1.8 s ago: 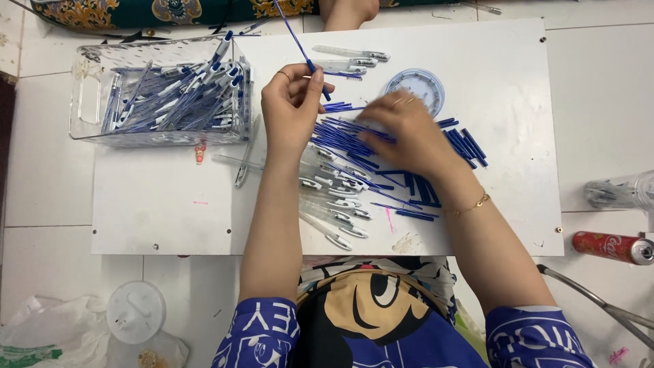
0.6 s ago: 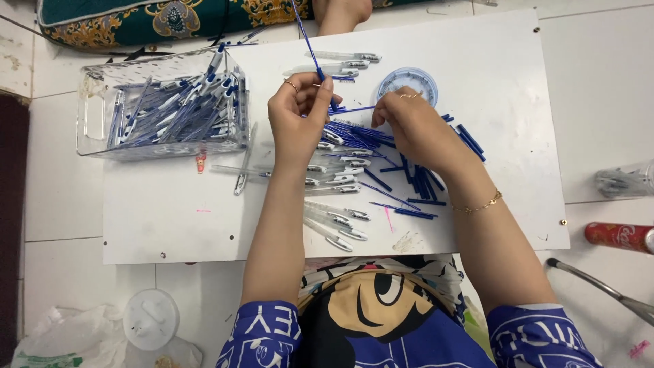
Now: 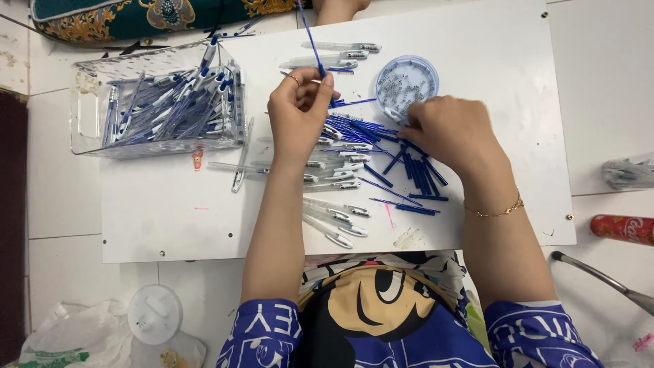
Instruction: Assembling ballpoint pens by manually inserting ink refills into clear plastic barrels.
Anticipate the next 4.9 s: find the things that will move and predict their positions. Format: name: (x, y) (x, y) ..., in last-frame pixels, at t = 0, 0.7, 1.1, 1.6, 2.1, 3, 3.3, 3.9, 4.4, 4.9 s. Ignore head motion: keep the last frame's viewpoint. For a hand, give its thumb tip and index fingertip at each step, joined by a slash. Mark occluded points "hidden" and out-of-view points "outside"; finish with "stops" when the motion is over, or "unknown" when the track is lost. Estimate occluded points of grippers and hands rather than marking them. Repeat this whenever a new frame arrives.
blue ink refill with plunger: (315, 53) (342, 74) (345, 82) (348, 83) (350, 87) stops
clear pen barrel: hidden (418, 74) (419, 80) (418, 83) (418, 83) (419, 84) (417, 86) stops
left hand: (328, 78)/(328, 78) (316, 89)/(318, 83) (313, 87)/(320, 84) (313, 87)/(324, 83) (317, 90)/(326, 86) stops
right hand: (411, 135)/(419, 128) (430, 80)/(416, 83) (435, 82)/(421, 87) (434, 79)/(421, 87) (431, 79)/(419, 85) (434, 83)/(421, 86) (433, 84)/(419, 89) stops

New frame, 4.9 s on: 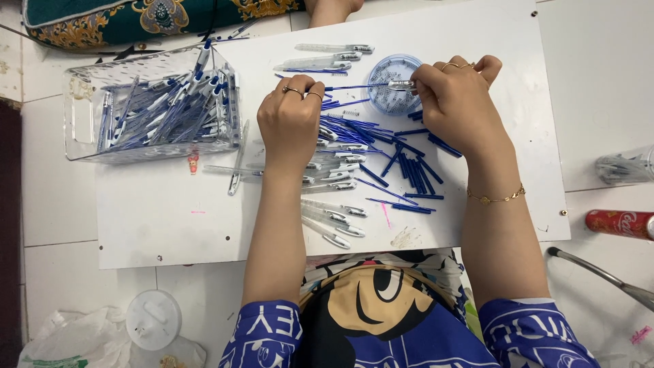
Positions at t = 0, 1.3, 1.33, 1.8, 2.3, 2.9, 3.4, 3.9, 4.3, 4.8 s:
clear pen barrel: (410, 86) (408, 82) (408, 82) (397, 87) (378, 100) (346, 131) (358, 111) hidden hidden hidden
left hand: (311, 90)/(319, 86) (310, 87)/(321, 82) (311, 87)/(321, 82) (315, 87)/(323, 83) (347, 95)/(356, 92) (263, 92)/(292, 71) (368, 96)/(372, 100) (266, 70)/(289, 87) (180, 95)/(208, 91) (332, 112)/(326, 99)
right hand: (428, 85)/(414, 91) (423, 79)/(414, 82) (423, 78)/(414, 82) (415, 80)/(406, 85) (395, 93)/(389, 95) (376, 132)/(355, 127) (364, 123)/(357, 129) (387, 84)/(422, 29) (395, 97)/(400, 54) (410, 106)/(401, 89)

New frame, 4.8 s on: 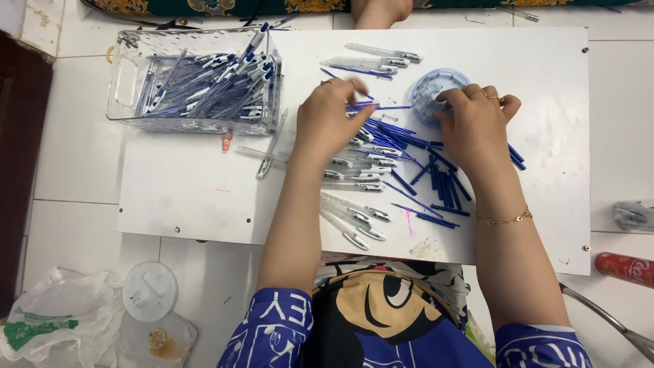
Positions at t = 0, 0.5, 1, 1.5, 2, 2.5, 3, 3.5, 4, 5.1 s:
round blue dish of springs: (440, 97) (440, 97) (440, 97) (440, 97) (440, 97) (440, 97) (440, 97) (440, 97) (439, 97) (444, 76)
thin blue ink refill: (380, 107) (381, 112) (378, 117) (379, 114) (379, 108) (391, 100) (398, 96) (393, 101) (387, 92) (386, 100)
left hand: (369, 112)/(364, 98) (368, 129)/(374, 123) (365, 120)/(368, 120) (366, 115)/(368, 116) (356, 108)/(366, 99) (354, 103)/(367, 94) (359, 96)/(366, 95) (367, 103)/(381, 96) (351, 98)/(363, 88) (351, 102)/(368, 94)
right hand: (444, 118)/(439, 101) (441, 114)/(437, 99) (431, 112)/(428, 105) (414, 138)/(415, 129) (411, 129)/(410, 107) (429, 95)/(431, 98) (444, 86)/(440, 94) (428, 95)/(430, 93) (454, 98)/(459, 84) (442, 141)/(440, 130)

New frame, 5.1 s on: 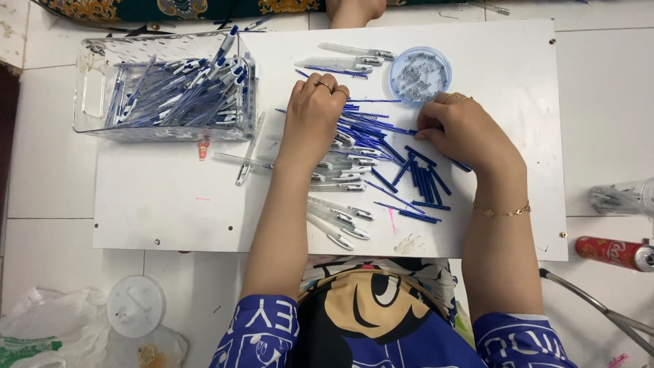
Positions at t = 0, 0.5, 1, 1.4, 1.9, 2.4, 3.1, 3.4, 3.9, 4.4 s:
thin blue ink refill: (364, 100) (364, 101) (365, 102) (368, 103) (369, 104) (374, 102) (375, 98) (376, 97) stops
blue plastic plunger tube: (415, 132) (412, 104) (410, 104) (412, 103) (412, 104) (413, 102) stops
left hand: (330, 103)/(346, 94) (329, 103)/(345, 94) (330, 103)/(346, 94) (332, 103)/(348, 96) (333, 102)/(349, 96) (346, 98)/(355, 98) (340, 95)/(350, 95) (341, 94)/(351, 96) (342, 99)/(352, 96) (344, 101)/(355, 97)
right hand: (422, 139)/(420, 127) (417, 110)/(411, 102) (419, 107)/(411, 103) (420, 105)/(414, 101) (418, 105)/(414, 104) (421, 101)/(418, 106) (424, 96)/(419, 96) (424, 97)/(419, 95) (425, 92)/(424, 93) (422, 97)/(421, 95)

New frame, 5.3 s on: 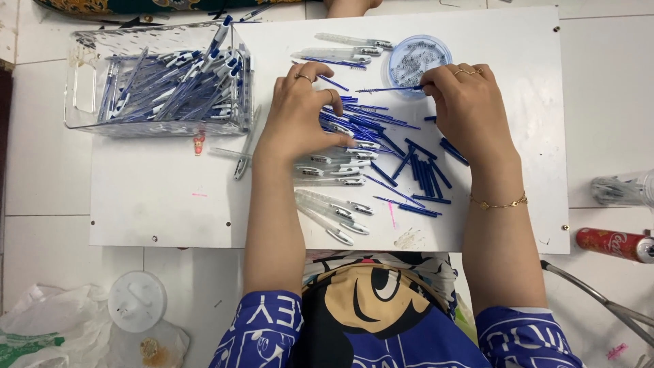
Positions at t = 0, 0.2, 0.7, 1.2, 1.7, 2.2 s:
thin blue ink refill: (389, 89) (394, 98) (390, 99) (387, 103) hidden hidden
blue plastic plunger tube: (420, 87) (416, 94) (418, 93) (407, 99) hidden hidden
clear pen barrel: (329, 124) (332, 121) (329, 108) (348, 108) (385, 106) (278, 52)
left hand: (351, 147)/(337, 122) (340, 136)/(333, 122) (338, 116)/(327, 109) (357, 114)/(348, 108) (403, 100)/(392, 102) (277, 52)/(244, 52)
right hand: (430, 84)/(427, 82) (427, 89)/(421, 92) (430, 90)/(423, 90) (420, 95)/(412, 95) (386, 124)/(390, 82) (398, 105)/(444, 32)

